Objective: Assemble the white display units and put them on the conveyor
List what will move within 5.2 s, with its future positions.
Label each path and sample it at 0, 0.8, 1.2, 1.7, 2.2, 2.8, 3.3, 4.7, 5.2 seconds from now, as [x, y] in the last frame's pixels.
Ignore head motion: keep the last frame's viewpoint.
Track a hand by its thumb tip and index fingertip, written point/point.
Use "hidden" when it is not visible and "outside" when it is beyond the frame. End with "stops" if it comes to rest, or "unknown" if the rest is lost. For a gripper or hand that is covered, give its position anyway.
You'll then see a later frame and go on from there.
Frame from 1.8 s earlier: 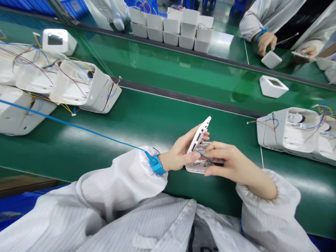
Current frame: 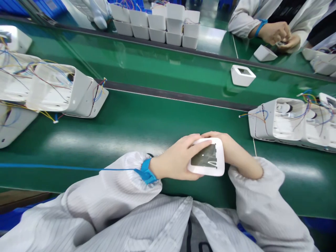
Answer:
white display front panel: [207, 156] [191, 157] hidden hidden hidden hidden hidden hidden [209, 97]
white base housing with wires: [207, 161] [202, 160] [194, 137] [190, 140] [192, 147] [187, 135] [183, 103] hidden [208, 102]
left hand: [203, 175]/[214, 142] [203, 175]/[208, 140] [200, 155]/[201, 127] [197, 148]/[193, 142] [201, 155]/[196, 149] [192, 142]/[194, 145] [171, 124]/[181, 121] [196, 144]/[192, 124] [194, 145]/[196, 132]
right hand: [206, 144]/[200, 147] [204, 128]/[200, 126] [210, 129]/[205, 125] [209, 138]/[206, 123] [208, 139]/[206, 136] [210, 136]/[207, 126] [203, 142]/[198, 120] [196, 142]/[194, 129] [229, 99]/[221, 111]

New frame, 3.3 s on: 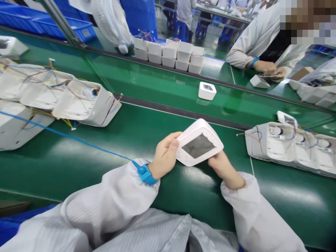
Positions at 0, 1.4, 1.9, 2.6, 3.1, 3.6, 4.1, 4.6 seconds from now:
white display front panel: hidden hidden [212, 120] [213, 91] stops
white base housing with wires: [199, 130] [196, 147] [211, 123] [213, 100] stops
white base housing with wires: [18, 125] [18, 125] [18, 125] [18, 125] [8, 125] [7, 124] [22, 134] [202, 163]
left hand: [178, 139]/[186, 136] [198, 158]/[195, 139] [195, 159]/[198, 147] [180, 149]/[183, 144] [13, 138]/outside outside [12, 158]/[4, 150] [178, 136]/[184, 136]
right hand: [205, 157]/[201, 136] [199, 156]/[197, 144] [228, 119]/[221, 129] [201, 122]/[199, 123] [199, 124]/[198, 123] [200, 124]/[198, 123] [200, 124]/[199, 123] [205, 120]/[201, 120]

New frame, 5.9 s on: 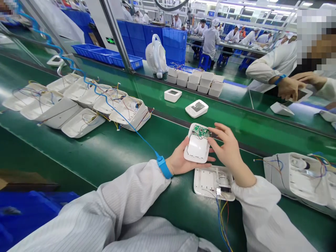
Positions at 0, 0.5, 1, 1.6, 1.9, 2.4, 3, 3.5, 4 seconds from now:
white display front panel: [198, 143] [199, 149] [204, 152] [200, 154] [200, 157] [202, 158] [204, 159] stops
left hand: [189, 135]/[211, 143] [196, 144]/[206, 144] [204, 153]/[214, 155] [204, 163]/[210, 151] [204, 165]/[212, 157] [206, 166]/[213, 159] [210, 170]/[212, 158] [210, 169]/[212, 164] [209, 172]/[212, 170]
right hand: [209, 138]/[206, 130] [204, 157]/[199, 152] [211, 222]/[200, 219] [217, 153]/[217, 158] [214, 155]/[213, 159] [217, 157]/[217, 159] [210, 159]/[212, 165] [212, 158]/[214, 164] [210, 161]/[212, 145]

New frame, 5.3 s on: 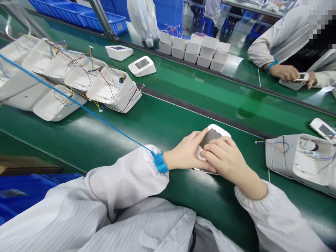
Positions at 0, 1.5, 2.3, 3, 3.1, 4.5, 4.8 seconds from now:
white display front panel: [213, 142] [204, 138] [207, 141] [205, 139] [206, 139] [216, 157] [214, 159]
white base housing with wires: [211, 168] [211, 168] [211, 168] [211, 168] [211, 168] [217, 163] [214, 164]
left hand: [214, 171]/[212, 129] [206, 160]/[211, 127] [208, 164]/[215, 130] [206, 159]/[212, 129] [208, 161]/[213, 129] [210, 177]/[223, 146] [209, 178]/[219, 151]
right hand: [205, 152]/[202, 154] [207, 144]/[203, 146] [206, 146]/[204, 146] [208, 162]/[205, 154] [212, 158]/[209, 160] [220, 146]/[214, 145] [207, 140]/[204, 135]

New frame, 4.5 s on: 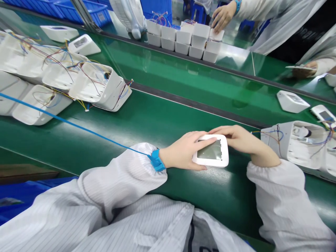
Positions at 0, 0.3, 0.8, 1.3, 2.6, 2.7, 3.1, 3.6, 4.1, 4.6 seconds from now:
white display front panel: hidden hidden hidden hidden hidden hidden [196, 120] hidden hidden [208, 94]
white base housing with wires: [211, 157] [209, 158] [208, 154] [199, 133] [204, 130] [203, 128] [201, 117] [190, 132] [187, 124] [208, 100]
left hand: [206, 170]/[218, 139] [205, 171]/[214, 144] [207, 163]/[211, 135] [201, 137]/[203, 128] [199, 135]/[201, 128] [198, 134]/[200, 127] [188, 119]/[190, 114] [205, 143]/[195, 119] [202, 136]/[192, 113] [206, 144]/[206, 129]
right hand: [215, 139]/[209, 138] [202, 134]/[199, 129] [211, 124]/[209, 120] [216, 127]/[209, 122] [208, 130]/[209, 123] [210, 129]/[208, 122] [202, 137]/[201, 129] [202, 139]/[202, 127] [204, 135]/[204, 123] [228, 99]/[224, 110]

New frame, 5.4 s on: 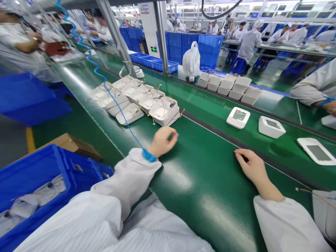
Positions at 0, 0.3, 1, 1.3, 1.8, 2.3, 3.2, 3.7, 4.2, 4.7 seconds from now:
white display front panel: [317, 151] [317, 151] [317, 151] [317, 151] [293, 138] [286, 139] [228, 148] [229, 153] [229, 154] [233, 159]
white base housing with wires: [114, 103] [118, 106] [113, 91] [197, 142] [240, 181] [239, 179] stops
left hand: [177, 136]/[176, 136] [119, 113]/[117, 109] [116, 102]/[115, 102] [191, 153]/[190, 154] [239, 198]/[226, 194] [232, 173]/[231, 177] [222, 155]/[230, 148] [225, 163]/[235, 160] [227, 164]/[234, 159] [231, 174]/[238, 163]
right hand: [238, 154]/[235, 154] [237, 155]/[234, 154] [237, 155]/[234, 154] [239, 152]/[236, 153] [266, 142]/[273, 141] [273, 147]/[289, 141] [241, 159]/[244, 170] [246, 166]/[243, 171] [241, 166]/[239, 169] [234, 175]/[230, 175]

